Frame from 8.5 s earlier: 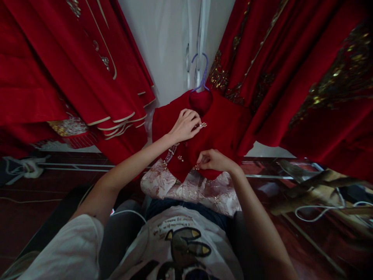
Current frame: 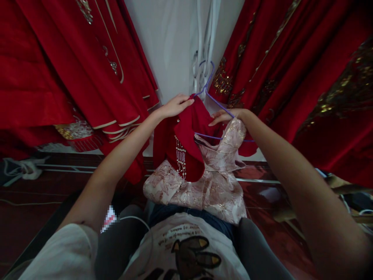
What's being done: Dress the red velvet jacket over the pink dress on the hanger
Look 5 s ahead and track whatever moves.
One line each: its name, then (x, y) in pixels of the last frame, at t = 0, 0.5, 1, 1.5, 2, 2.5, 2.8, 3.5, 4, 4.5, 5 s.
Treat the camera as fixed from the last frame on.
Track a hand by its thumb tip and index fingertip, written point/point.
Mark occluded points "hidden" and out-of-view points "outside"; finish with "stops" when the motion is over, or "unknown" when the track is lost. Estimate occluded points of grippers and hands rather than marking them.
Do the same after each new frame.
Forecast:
red velvet jacket: (184, 136) (194, 130) (200, 128) (199, 137) (201, 137) stops
left hand: (196, 101)/(185, 108) (193, 106)/(187, 111) (189, 117)/(185, 120) (195, 112)/(194, 121) (196, 132)/(197, 124) (198, 134)/(196, 129) (199, 135)/(197, 130) (199, 134)/(199, 130) (203, 134)/(202, 130) (204, 135)/(204, 132) (205, 135)/(205, 131)
right hand: (207, 119)/(213, 114) (262, 112)/(258, 103) (235, 124)/(241, 118) (198, 130)/(202, 126) (199, 134)/(203, 125) (200, 134)/(201, 129) (205, 130)/(205, 126) (205, 131)/(205, 127) (206, 131)/(208, 124) stops

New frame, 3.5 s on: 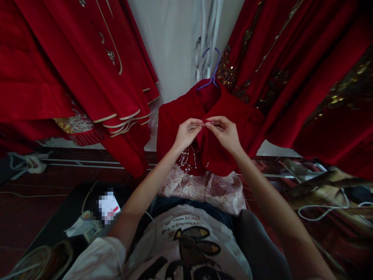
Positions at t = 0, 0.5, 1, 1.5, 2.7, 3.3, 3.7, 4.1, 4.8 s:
left hand: (202, 128)/(201, 124) (206, 127)/(205, 123) (207, 129)/(207, 126) (208, 129)/(208, 125) (208, 127)/(208, 125) (207, 127)/(209, 126) (206, 127)/(208, 125) (206, 125)/(206, 123) (207, 128)/(206, 129)

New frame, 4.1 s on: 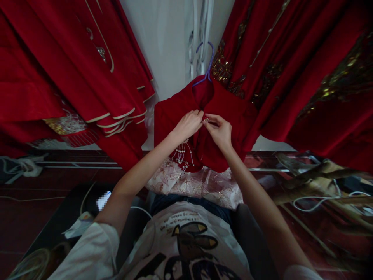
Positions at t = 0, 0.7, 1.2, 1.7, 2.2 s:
left hand: (201, 122)/(201, 120) (202, 125)/(201, 125) (206, 126)/(206, 126) (205, 126)/(205, 126) (205, 123)/(203, 121)

